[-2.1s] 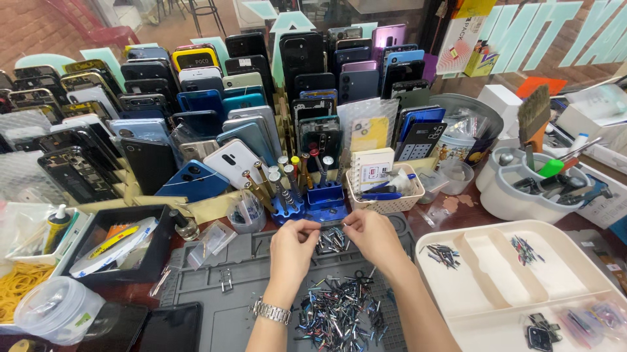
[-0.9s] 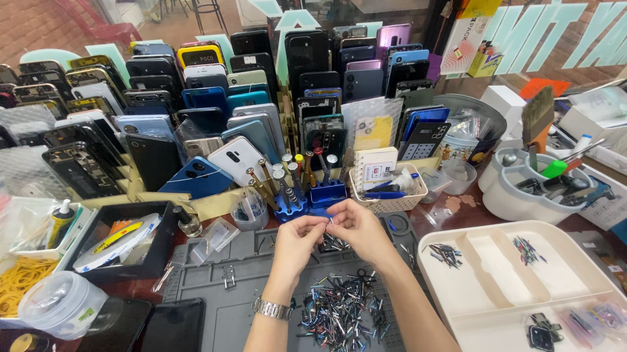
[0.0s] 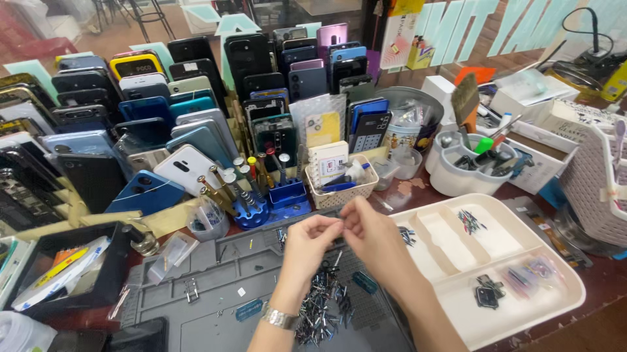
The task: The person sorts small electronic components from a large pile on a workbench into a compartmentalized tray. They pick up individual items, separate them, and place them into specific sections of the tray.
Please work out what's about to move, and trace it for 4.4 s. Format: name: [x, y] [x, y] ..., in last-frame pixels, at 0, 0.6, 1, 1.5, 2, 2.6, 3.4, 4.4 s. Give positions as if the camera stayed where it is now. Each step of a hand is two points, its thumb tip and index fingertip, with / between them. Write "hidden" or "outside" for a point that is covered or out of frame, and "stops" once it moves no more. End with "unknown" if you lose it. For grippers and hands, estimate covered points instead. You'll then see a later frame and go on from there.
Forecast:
small phone side button: [343, 222] [368, 238] hidden hidden hidden hidden hidden hidden
left hand: [342, 225]/[344, 224] [328, 234]/[333, 234] [300, 264]/[301, 261] [301, 285]/[300, 276] [295, 279]/[291, 271] [300, 278]/[297, 270] [297, 251]/[302, 253] [300, 258]/[302, 253]
right hand: [345, 230]/[350, 218] [372, 247]/[374, 232] [325, 281]/[323, 272] [319, 288]/[322, 281] [314, 276]/[313, 270] [314, 256]/[303, 249] [311, 250]/[304, 246] [310, 251]/[308, 249]

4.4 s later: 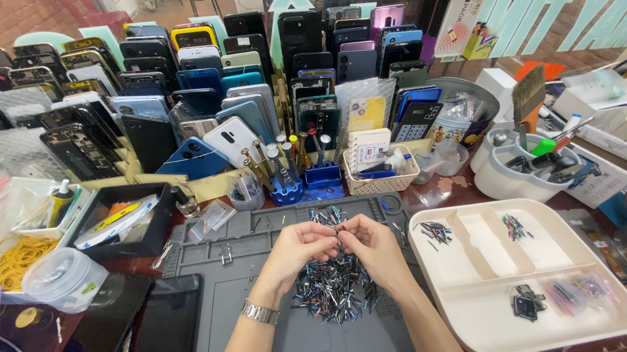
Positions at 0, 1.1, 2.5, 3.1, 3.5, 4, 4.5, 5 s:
small dark phone side button: [337, 232] [428, 228] hidden hidden hidden hidden hidden hidden
small dark phone side button: hidden hidden hidden [335, 247] [334, 246] [332, 244] [335, 243] [332, 232]
left hand: [331, 239]/[333, 235] [423, 235]/[424, 227] [317, 232]/[323, 238] [328, 253]/[330, 246] [325, 245]/[325, 241] [323, 242]/[323, 230] [328, 243]/[334, 239] [328, 238]/[329, 235]
right hand: [342, 234]/[340, 232] [433, 235]/[434, 230] [331, 281]/[334, 272] [339, 252]/[337, 250] [347, 240]/[342, 242] [337, 247]/[333, 242] [342, 241]/[337, 241] [345, 240]/[339, 226]

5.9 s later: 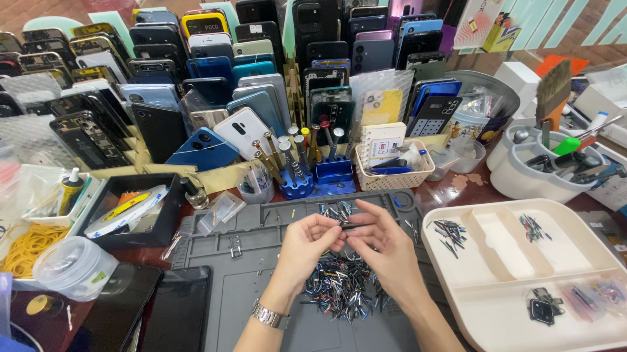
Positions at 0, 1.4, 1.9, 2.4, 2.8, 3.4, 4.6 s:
small dark phone side button: [345, 226] [546, 222] [479, 220] hidden hidden hidden hidden
left hand: [337, 227]/[340, 228] [522, 230]/[521, 232] [475, 224]/[475, 224] [406, 214]/[408, 212] [350, 218]/[349, 226] [334, 218]/[337, 225] [349, 235]/[353, 240]
right hand: [352, 239]/[358, 203] [556, 230]/[549, 221] [489, 224]/[480, 223] [453, 218]/[449, 212] [370, 256]/[367, 247] [344, 274]/[350, 268] [364, 233]/[359, 229]

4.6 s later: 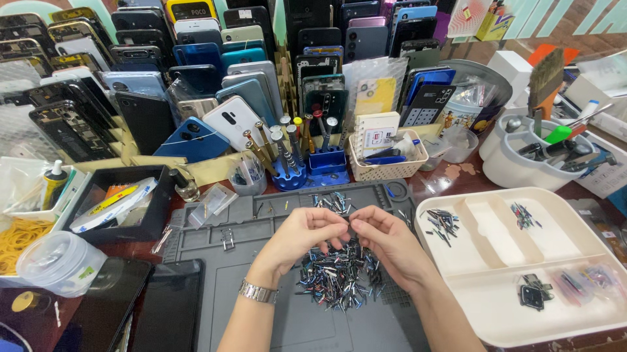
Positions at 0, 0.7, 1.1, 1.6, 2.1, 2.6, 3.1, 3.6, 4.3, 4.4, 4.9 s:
thin black phone button strip: [350, 224] [347, 221] [346, 222] [478, 224] [542, 220] [540, 211] hidden hidden hidden hidden hidden
left hand: [341, 225]/[345, 230] [338, 223]/[341, 227] [331, 212]/[338, 217] [468, 221]/[467, 225] [536, 226]/[533, 221] [540, 215]/[532, 215] [402, 214]/[398, 210] [345, 222]/[346, 221] [334, 265]/[330, 248] [334, 265]/[329, 251] [334, 246]/[332, 246]
right hand: [356, 223]/[351, 219] [360, 218]/[354, 217] [355, 227]/[354, 223] [491, 230]/[491, 228] [551, 227]/[556, 229] [548, 216]/[544, 209] [420, 220]/[423, 208] [350, 264]/[353, 248] [350, 265]/[354, 255] [349, 265]/[351, 254] [358, 258]/[359, 250]

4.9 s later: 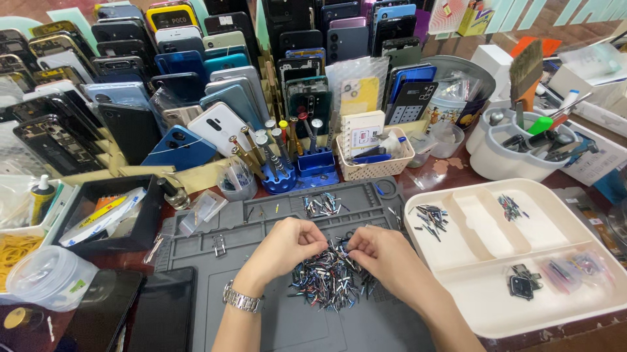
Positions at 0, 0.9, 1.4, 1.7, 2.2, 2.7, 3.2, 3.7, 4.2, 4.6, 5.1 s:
small metallic phone side button: hidden [330, 239] [333, 237] [359, 234] [525, 210] [535, 205] hidden hidden hidden hidden hidden
left hand: [325, 246]/[323, 247] [327, 246]/[329, 247] [327, 240]/[327, 245] [353, 236]/[354, 240] [483, 214]/[477, 211] [520, 209]/[514, 205] [508, 203]/[505, 202] [464, 209]/[462, 204] [339, 220]/[337, 219] [337, 225]/[337, 228] [329, 240]/[328, 244]
right hand: [349, 258]/[350, 249] [339, 236]/[337, 237] [339, 232]/[338, 236] [368, 231]/[371, 235] [528, 212]/[533, 212] [546, 203]/[545, 204] [535, 188]/[535, 195] [482, 206]/[476, 200] [357, 251]/[357, 238] [348, 263]/[350, 253] [348, 253]/[346, 240]

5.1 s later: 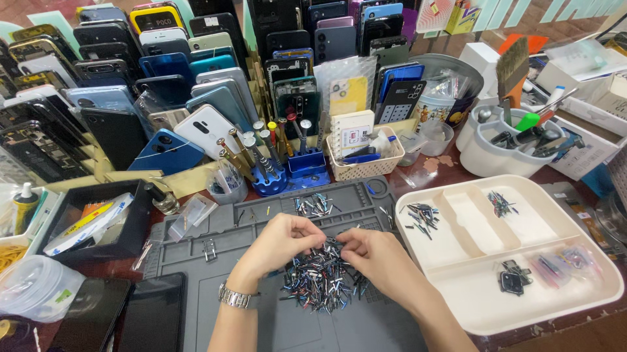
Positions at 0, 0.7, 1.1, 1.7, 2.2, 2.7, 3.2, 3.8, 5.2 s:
tiny silver component: [333, 240] [339, 233] [435, 231] [509, 260] hidden hidden hidden hidden hidden
left hand: [323, 241]/[322, 245] [327, 232]/[331, 236] [427, 241]/[426, 235] [499, 266]/[499, 260] [377, 220]/[375, 216] [315, 218]/[316, 222] [292, 207]/[292, 205] [293, 205]/[292, 205] [297, 201]/[304, 196]
right hand: [342, 254]/[339, 241] [351, 241]/[351, 239] [444, 239]/[441, 229] [519, 259]/[517, 252] [396, 238]/[397, 226] [334, 264]/[334, 252] [330, 212]/[334, 205] [320, 208]/[322, 198] [310, 193]/[308, 190]

